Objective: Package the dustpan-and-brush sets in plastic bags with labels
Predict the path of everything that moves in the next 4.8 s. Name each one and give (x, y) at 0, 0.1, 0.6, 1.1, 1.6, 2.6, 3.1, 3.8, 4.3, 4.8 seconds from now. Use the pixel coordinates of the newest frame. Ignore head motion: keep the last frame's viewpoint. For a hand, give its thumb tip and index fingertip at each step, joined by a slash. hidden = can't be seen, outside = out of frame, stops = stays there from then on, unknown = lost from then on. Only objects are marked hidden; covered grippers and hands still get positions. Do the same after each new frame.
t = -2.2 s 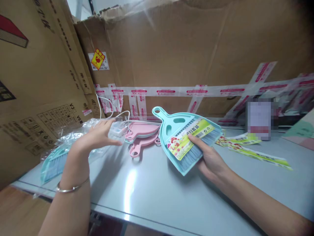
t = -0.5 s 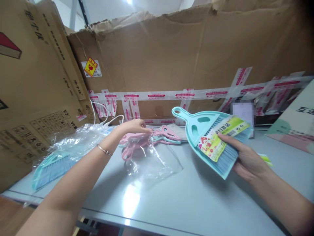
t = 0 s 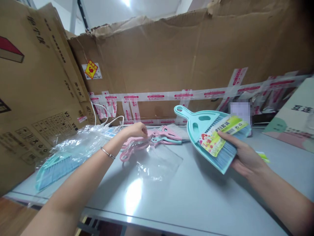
teal dustpan and brush set: (212, 136) (214, 136) (234, 143) (216, 185) (188, 175) (174, 150) (170, 146) (165, 147) (164, 144) (164, 142)
yellow-green paper label: (221, 134) (224, 134) (248, 139) (222, 185) (188, 174) (178, 151) (171, 147) (167, 148) (164, 145) (165, 144)
clear plastic bag: (155, 164) (157, 156) (157, 149) (155, 141) (154, 129) (155, 131) (158, 131) (161, 136) (162, 139) (163, 140)
left hand: (148, 138)/(147, 137) (147, 132)/(147, 132) (138, 153)/(149, 152) (148, 153)/(152, 150) (155, 151)/(155, 154) (153, 148)/(153, 142) (161, 150)/(158, 141) (155, 148)/(154, 143) (155, 144)/(157, 142) (157, 152)/(153, 142)
right hand: (216, 134)/(213, 126) (216, 134)/(213, 125) (235, 141)/(230, 133) (215, 178)/(218, 168) (184, 168)/(189, 160) (176, 148)/(177, 143) (170, 144)/(173, 140) (178, 142)/(176, 143) (178, 153)/(178, 146) (180, 151)/(180, 150)

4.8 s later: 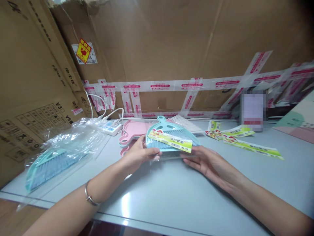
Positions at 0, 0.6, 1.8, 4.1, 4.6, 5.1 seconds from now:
teal dustpan and brush set: (169, 138) (173, 142) (175, 138) outside stops
yellow-green paper label: (171, 140) (173, 142) (173, 137) outside stops
clear plastic bag: (171, 136) (174, 140) (175, 136) outside stops
pink dustpan: (134, 129) (134, 129) (134, 129) (139, 128) (134, 127) (159, 165)
left hand: (163, 149)/(156, 137) (166, 156)/(160, 139) (161, 142)/(161, 142) (130, 138)/(128, 137) (124, 128)/(122, 125) (124, 150)/(128, 129)
right hand: (189, 148)/(188, 147) (187, 145)/(188, 145) (196, 144)/(195, 135) unknown

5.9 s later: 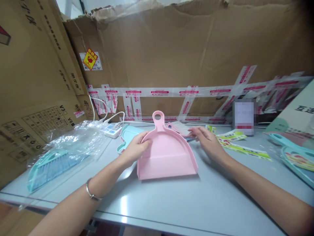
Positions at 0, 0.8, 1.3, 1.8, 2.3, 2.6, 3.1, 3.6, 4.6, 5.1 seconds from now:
pink dustpan: (165, 152) (162, 152) (168, 145) (167, 150) (171, 158) (170, 158) (174, 166) (179, 180) (173, 171) (171, 164)
pink brush with white bristles: (180, 128) (186, 127) (200, 110) (166, 145) (169, 153) (168, 152) (172, 160) (183, 175) (173, 164) (170, 158)
yellow-green paper label: (248, 151) (248, 151) (248, 151) (248, 151) (248, 151) (248, 151) (248, 151) (248, 151) (256, 153) (227, 133)
left hand: (154, 141)/(156, 136) (154, 140)/(155, 138) (154, 127)/(159, 133) (158, 135)/(160, 136) (163, 142)/(163, 144) (161, 141)/(162, 144) (167, 147)/(169, 148) (176, 157)/(173, 162) (167, 149)/(165, 153) (163, 144)/(162, 146)
right hand: (190, 130)/(185, 132) (196, 128)/(193, 129) (212, 113)/(221, 115) (176, 136)/(181, 139) (175, 140)/(173, 143) (173, 141)/(169, 142) (172, 139)/(173, 145) (173, 134)/(173, 141) (232, 149)/(238, 144) (226, 129)/(229, 128)

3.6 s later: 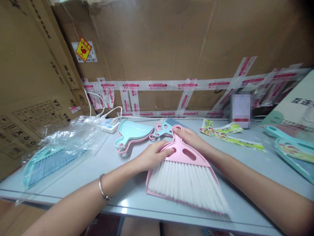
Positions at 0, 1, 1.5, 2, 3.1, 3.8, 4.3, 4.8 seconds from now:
pink dustpan: (178, 172) (171, 163) (170, 156) (165, 154) (164, 138) (179, 135) (183, 139) (175, 152)
pink brush with white bristles: (182, 165) (170, 157) (168, 150) (162, 143) (161, 131) (176, 130) (178, 132) (170, 146)
yellow-green paper label: (243, 142) (252, 145) (225, 125) (170, 160) (169, 134) (185, 132) (193, 135) (177, 148)
clear plastic bag: (71, 135) (71, 135) (71, 135) (71, 135) (71, 135) (61, 135) (116, 113) (151, 120)
left hand: (175, 149)/(171, 155) (165, 142)/(164, 147) (161, 137)/(161, 140) (160, 135)/(159, 138) (160, 136)/(156, 126) (101, 127)/(93, 124) (111, 117)/(112, 118) (153, 133)/(155, 132)
right hand: (171, 127)/(172, 134) (229, 141)/(235, 137) (224, 122)/(227, 121) (171, 155)/(169, 152) (183, 128)/(200, 112) (180, 131)/(181, 124) (185, 134)/(182, 127) (174, 144)/(172, 138)

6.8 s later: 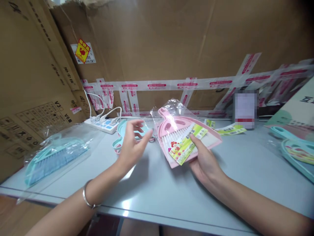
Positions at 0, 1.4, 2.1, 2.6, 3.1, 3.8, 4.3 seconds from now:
pink dustpan: (185, 138) (171, 134) (170, 136) (179, 144) (172, 139) (171, 139) (164, 131)
pink brush with white bristles: (181, 133) (169, 130) (168, 131) (177, 137) (172, 135) (170, 134) (163, 128)
yellow-green paper label: (187, 144) (167, 139) (165, 143) (166, 144) (161, 139) (161, 136) (149, 127)
clear plastic bag: (172, 118) (170, 122) (170, 127) (177, 132) (172, 129) (171, 129) (164, 124)
left hand: (149, 132)/(144, 125) (145, 125)/(153, 130) (161, 140)/(158, 135) (160, 144)/(158, 136) (156, 141)/(157, 138) (161, 150)/(161, 142) (152, 139)/(153, 139)
right hand: (188, 134)/(189, 129) (183, 139)/(180, 134) (181, 140)/(179, 138) (190, 131)/(184, 131) (189, 132)/(186, 127) (187, 134)/(188, 136) (186, 135)/(193, 137)

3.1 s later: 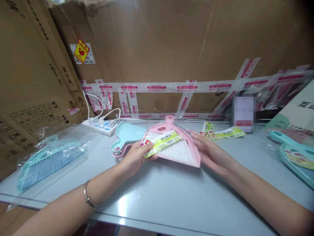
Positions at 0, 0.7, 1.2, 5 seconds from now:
pink dustpan: (172, 143) (171, 143) (164, 135) hidden
pink brush with white bristles: (172, 138) (170, 138) (163, 131) hidden
yellow-green paper label: (161, 143) (162, 139) (149, 130) hidden
clear plastic bag: (173, 133) (172, 133) (165, 128) hidden
left hand: (156, 144)/(157, 141) (162, 154)/(161, 145) (152, 143)/(153, 142) (147, 194)/(140, 164)
right hand: (190, 136)/(186, 130) (187, 138)/(188, 139) (187, 139)/(194, 141) unknown

